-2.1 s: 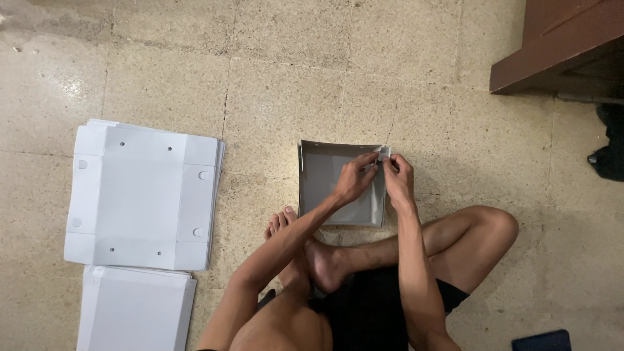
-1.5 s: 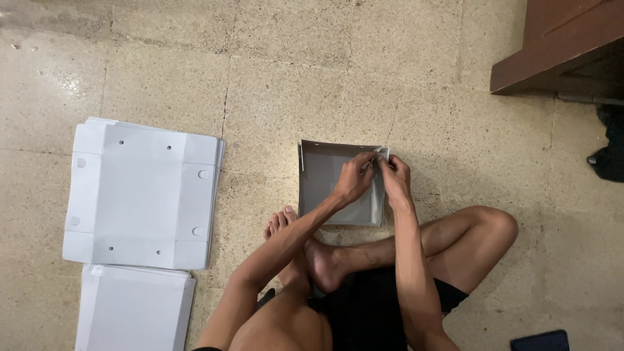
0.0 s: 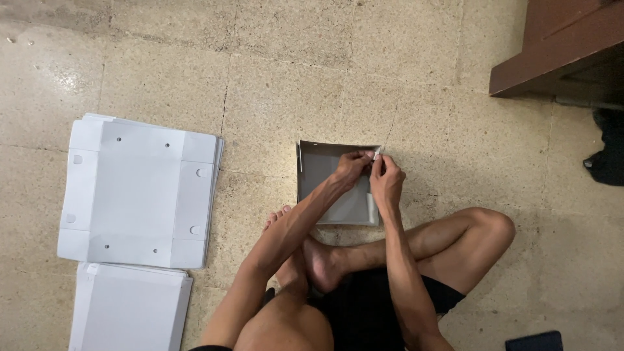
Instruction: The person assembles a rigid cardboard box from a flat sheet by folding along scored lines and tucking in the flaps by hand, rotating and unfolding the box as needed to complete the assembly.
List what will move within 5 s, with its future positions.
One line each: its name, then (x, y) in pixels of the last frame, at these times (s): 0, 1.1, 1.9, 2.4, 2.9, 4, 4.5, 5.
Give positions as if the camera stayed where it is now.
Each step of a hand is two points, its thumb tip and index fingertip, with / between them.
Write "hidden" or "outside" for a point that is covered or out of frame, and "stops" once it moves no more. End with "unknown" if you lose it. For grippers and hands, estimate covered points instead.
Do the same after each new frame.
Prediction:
grey open cardboard box: (338, 183) (337, 182) (334, 156) (334, 156) (330, 156) (333, 177) stops
left hand: (373, 152)/(372, 156) (370, 170)/(370, 168) (360, 186)/(361, 183) (301, 191)/(314, 192) (308, 193)/(296, 190) (288, 193)/(286, 192) (293, 208)/(287, 208) (290, 200)/(287, 202)
right hand: (380, 158)/(374, 159) (374, 156)/(377, 159) (388, 162)/(384, 162) (348, 209)/(346, 210) (370, 174)/(388, 156) (371, 201)/(373, 198) stops

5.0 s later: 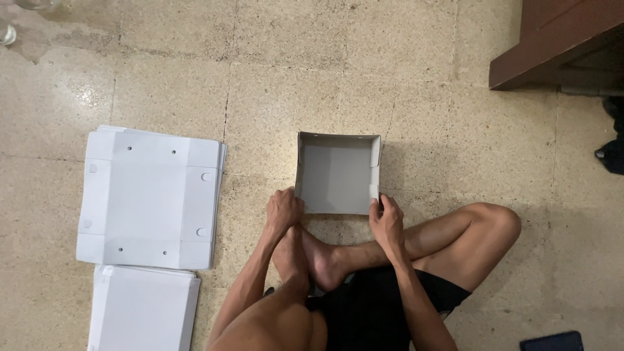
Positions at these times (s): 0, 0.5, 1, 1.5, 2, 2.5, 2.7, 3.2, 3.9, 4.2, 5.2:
left hand: (296, 201)/(294, 203) (298, 199)/(294, 203) (295, 206)/(292, 210) (293, 203)/(293, 208) (298, 198)/(293, 210) (331, 191)/(328, 188) (360, 213)/(359, 207) (366, 218)/(368, 208) stops
right hand: (375, 199)/(377, 197) (373, 199)/(375, 199) (371, 198)/(372, 199) (371, 199)/(373, 199) (371, 199)/(374, 198) (372, 200)/(373, 198) (372, 201)/(370, 198) (375, 202)/(369, 203) (382, 208)/(376, 214) (384, 206)/(379, 214) (376, 205)/(371, 212)

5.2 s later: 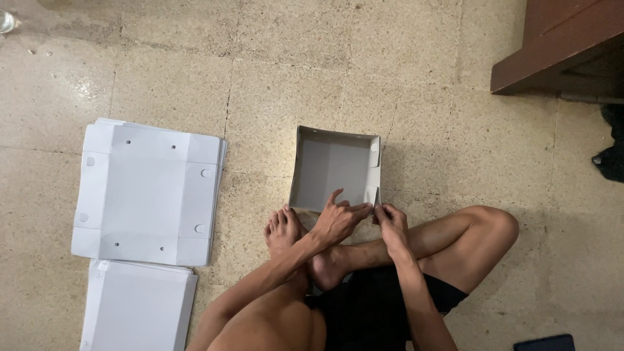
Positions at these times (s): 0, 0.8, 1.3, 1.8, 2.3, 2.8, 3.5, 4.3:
left hand: (365, 215)/(368, 209) (358, 214)/(365, 200) (306, 181)/(295, 173) (295, 201)/(290, 209) (294, 199)/(290, 207) (298, 199)/(290, 209) (301, 201)/(291, 209) (303, 201)/(294, 211)
right hand: (377, 204)/(372, 211) (371, 200)/(370, 210) (374, 200)/(379, 214) (372, 206)/(381, 214) stops

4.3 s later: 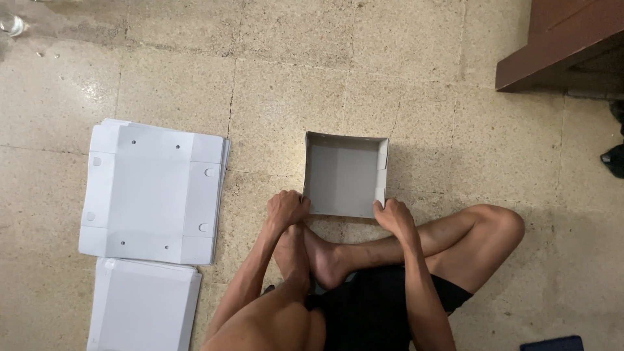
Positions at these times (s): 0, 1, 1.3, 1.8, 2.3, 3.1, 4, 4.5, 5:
grey open cardboard box: (345, 175) (345, 173) (347, 166) (341, 163) (342, 169) (347, 172) stops
left hand: (305, 202)/(296, 211) (305, 194)/(296, 205) (306, 189)/(292, 175) (310, 188)/(293, 160) (323, 203)/(318, 179) (310, 220)/(320, 216) (309, 217)/(317, 211) (309, 220)/(314, 216) (306, 221)/(318, 216)
right hand: (377, 203)/(388, 213) (375, 197)/(380, 214) (365, 204)/(372, 205) (338, 222)/(338, 212) (364, 215)/(365, 202) (376, 214)/(371, 212) (374, 213)/(369, 212) (370, 219)/(367, 215) (369, 217)/(366, 215)

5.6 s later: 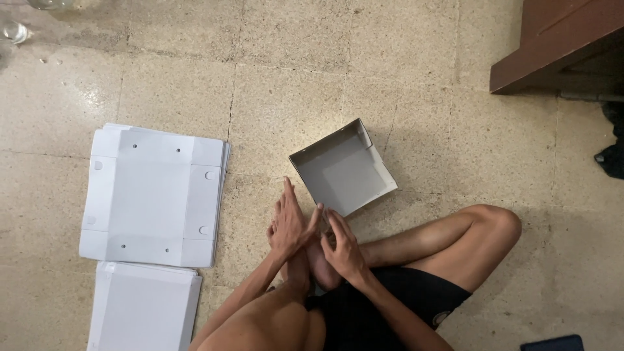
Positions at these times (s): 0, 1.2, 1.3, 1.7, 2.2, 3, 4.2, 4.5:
grey open cardboard box: (343, 169) (344, 188) stops
left hand: (321, 206)/(286, 179) (301, 216)/(299, 219) (300, 215)/(299, 218) (301, 213)/(300, 218) (303, 213)/(300, 218) (305, 218)/(297, 221) (302, 213)/(298, 216) (301, 212)/(298, 217)
right hand: (327, 229)/(328, 211) (383, 213)/(387, 226) (383, 212)/(387, 225) (382, 212)/(389, 223) (380, 214)/(388, 224) (380, 217)/(389, 230) (381, 214)/(388, 224) (380, 214)/(388, 222)

